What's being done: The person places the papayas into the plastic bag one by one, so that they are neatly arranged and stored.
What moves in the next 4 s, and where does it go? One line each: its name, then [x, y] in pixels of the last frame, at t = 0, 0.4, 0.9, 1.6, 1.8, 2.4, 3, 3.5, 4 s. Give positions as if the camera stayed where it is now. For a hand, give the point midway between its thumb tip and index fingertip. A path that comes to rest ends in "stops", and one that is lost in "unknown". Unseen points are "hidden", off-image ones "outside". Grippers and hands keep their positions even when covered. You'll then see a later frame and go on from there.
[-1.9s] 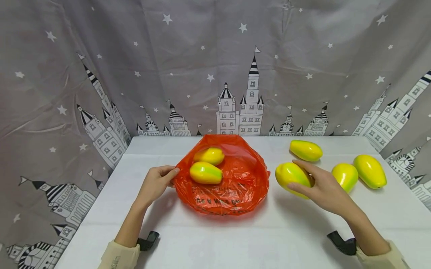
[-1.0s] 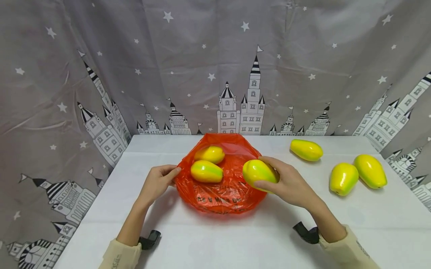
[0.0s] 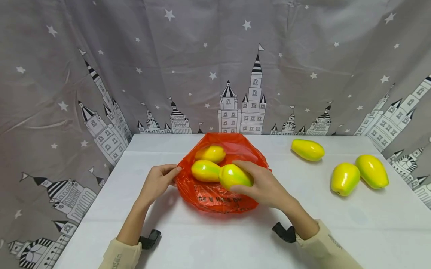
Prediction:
yellow-green papaya: [236, 178] [224, 179] [214, 179] [205, 181] [206, 181] [203, 185] [205, 190] stops
right hand: [222, 174] [212, 175] [202, 174] [194, 176] [195, 176] [193, 179] [194, 182] stops

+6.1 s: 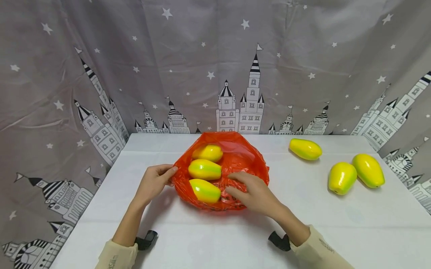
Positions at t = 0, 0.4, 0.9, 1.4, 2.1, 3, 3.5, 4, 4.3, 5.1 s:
yellow-green papaya: [342, 178] [342, 178] [342, 178] [342, 178] [342, 178] [340, 177] [338, 178] [337, 179] [335, 181] [333, 182]
right hand: [218, 184] [236, 188] [256, 189] [276, 188] [315, 173] [329, 169] [326, 171] [323, 172] [325, 171] [323, 174]

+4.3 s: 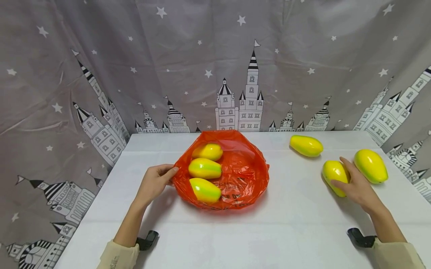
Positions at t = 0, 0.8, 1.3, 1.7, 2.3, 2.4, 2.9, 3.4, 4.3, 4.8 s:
yellow-green papaya: [336, 178] [334, 179] [333, 179] [333, 179] [334, 179] [333, 179] [333, 178] [334, 173] [313, 170] [302, 167]
right hand: [326, 168] [324, 171] [321, 174] [322, 175] [323, 175] [323, 175] [323, 175] [324, 168] [304, 169] [294, 167]

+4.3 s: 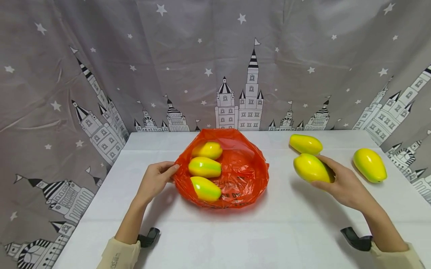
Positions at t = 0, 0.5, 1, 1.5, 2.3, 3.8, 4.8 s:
yellow-green papaya: [313, 170] [303, 167] [286, 162] [260, 157] [242, 154] [235, 155] [236, 155]
right hand: [304, 169] [294, 166] [276, 161] [252, 156] [234, 153] [227, 153] [229, 153]

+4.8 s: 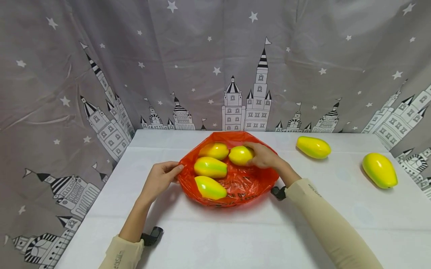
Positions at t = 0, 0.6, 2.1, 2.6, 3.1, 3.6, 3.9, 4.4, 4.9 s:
right hand: [235, 153] [232, 152] [256, 156] [278, 156] [290, 155] [301, 151] [303, 146] [303, 143] [303, 140]

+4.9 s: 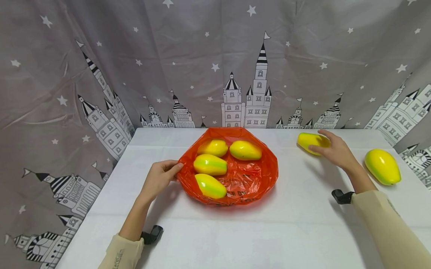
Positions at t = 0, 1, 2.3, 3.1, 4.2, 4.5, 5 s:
yellow-green papaya: [315, 143] [313, 148] [313, 151] [313, 153] [303, 149] [295, 151] [279, 155]
right hand: [304, 137] [303, 142] [300, 144] [301, 145] [289, 141] [282, 143] [266, 147]

